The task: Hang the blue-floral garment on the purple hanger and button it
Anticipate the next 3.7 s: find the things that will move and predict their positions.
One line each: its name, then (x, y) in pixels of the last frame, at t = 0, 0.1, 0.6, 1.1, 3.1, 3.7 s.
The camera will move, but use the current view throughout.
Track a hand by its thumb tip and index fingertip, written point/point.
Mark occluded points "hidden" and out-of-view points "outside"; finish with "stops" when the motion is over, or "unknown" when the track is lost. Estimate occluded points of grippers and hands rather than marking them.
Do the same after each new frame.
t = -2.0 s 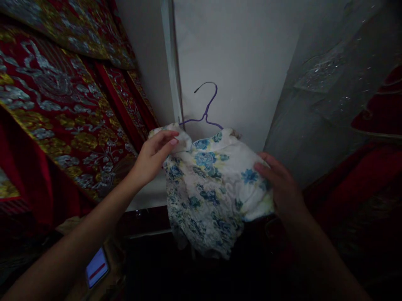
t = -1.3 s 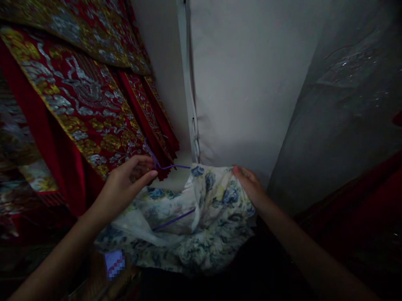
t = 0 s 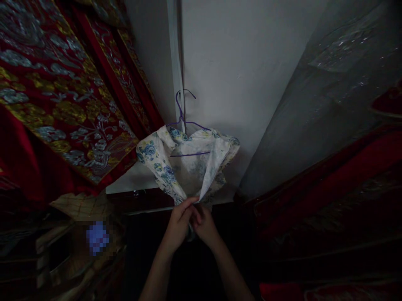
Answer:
white garment with blue floral print: (188, 171) (188, 172) (195, 177) (190, 178) (191, 205) (194, 221)
left hand: (196, 205)/(201, 202) (196, 204)/(201, 197) (188, 137)/(178, 131) (186, 149)/(182, 145) (223, 228)/(224, 216) (181, 222)/(173, 222)
right hand: (187, 217)/(186, 210) (187, 215)/(186, 213) (197, 219)/(200, 223) (192, 146)/(186, 142) (204, 174)/(183, 191) (192, 204)/(188, 210)

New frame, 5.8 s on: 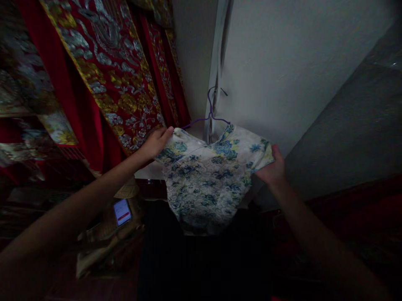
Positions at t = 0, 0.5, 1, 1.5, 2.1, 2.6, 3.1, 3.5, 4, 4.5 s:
white garment with blue floral print: (207, 174) (200, 191) (174, 219) (203, 182) (204, 178) (205, 176) (203, 178) (214, 173) (212, 172) (221, 167)
purple wire hanger: (210, 122) (179, 145) (185, 155) (228, 136) (223, 124) stops
left hand: (175, 128)/(173, 140) (186, 134)/(184, 134) (211, 139)/(207, 140) (190, 174)/(198, 181) (190, 188)/(187, 183) (206, 203)/(208, 199) (199, 205)/(195, 196) (214, 207)/(212, 199) (222, 208)/(224, 214) (222, 186)/(225, 184)
right hand: (270, 140)/(247, 140) (232, 178)/(225, 175) (195, 177)/(202, 151) (234, 166)/(248, 148) (240, 173)/(239, 159) (227, 185)/(221, 195) (230, 194)/(230, 203) (218, 204)/(216, 212) (228, 166)/(225, 173) (236, 149)/(231, 158)

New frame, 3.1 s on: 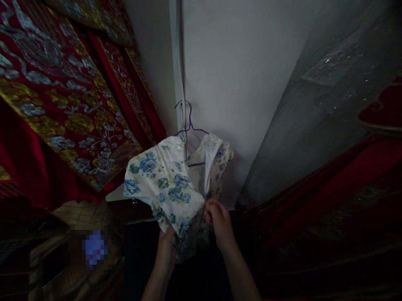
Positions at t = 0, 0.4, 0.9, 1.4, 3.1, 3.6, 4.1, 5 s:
white garment with blue floral print: (180, 191) (190, 184) (187, 183) (191, 178) (189, 202) (202, 248) (177, 194) (184, 194)
left hand: (179, 221)/(175, 211) (192, 220)/(190, 212) (201, 220)/(204, 225) (195, 197)/(198, 195) (214, 228)/(222, 223) (193, 223)/(200, 237) (140, 196)/(143, 193) (146, 184)/(145, 184)
right hand: (206, 203)/(208, 212) (196, 217)/(195, 226) (201, 175)/(199, 183) (202, 158)/(199, 168) unknown

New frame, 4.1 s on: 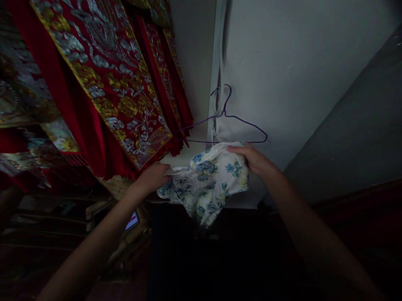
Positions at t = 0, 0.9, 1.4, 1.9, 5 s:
white garment with blue floral print: (206, 182) (212, 184) (216, 178) (208, 186) (211, 187)
purple wire hanger: (224, 122) (224, 122) (237, 126) hidden (198, 119)
left hand: (171, 179)/(172, 177) (177, 169)/(175, 169) (174, 159)/(178, 152) unknown
right hand: (229, 144)/(226, 150) (247, 149)/(245, 156) (249, 149)/(249, 157) (248, 155)/(243, 162) (262, 119)/(257, 128)

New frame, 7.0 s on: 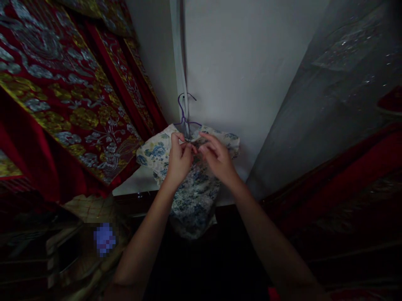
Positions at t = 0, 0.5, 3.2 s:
white garment with blue floral print: (193, 184) (197, 169) (181, 198)
right hand: (200, 151)/(197, 142) (220, 119)/(218, 125) (202, 156)/(195, 142)

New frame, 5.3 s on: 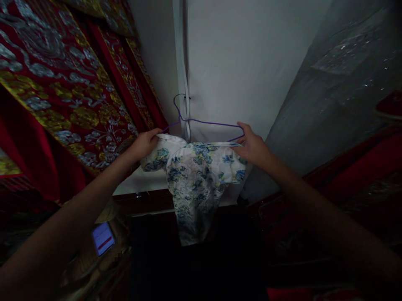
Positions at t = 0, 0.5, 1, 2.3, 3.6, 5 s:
purple wire hanger: (187, 125) (180, 123) (186, 127) (211, 128) (197, 127) (197, 127)
left hand: (158, 138)/(164, 134) (156, 128)/(154, 129) (165, 138)/(163, 144) (173, 165)/(180, 167) (189, 211)/(188, 205) (197, 162)/(197, 149)

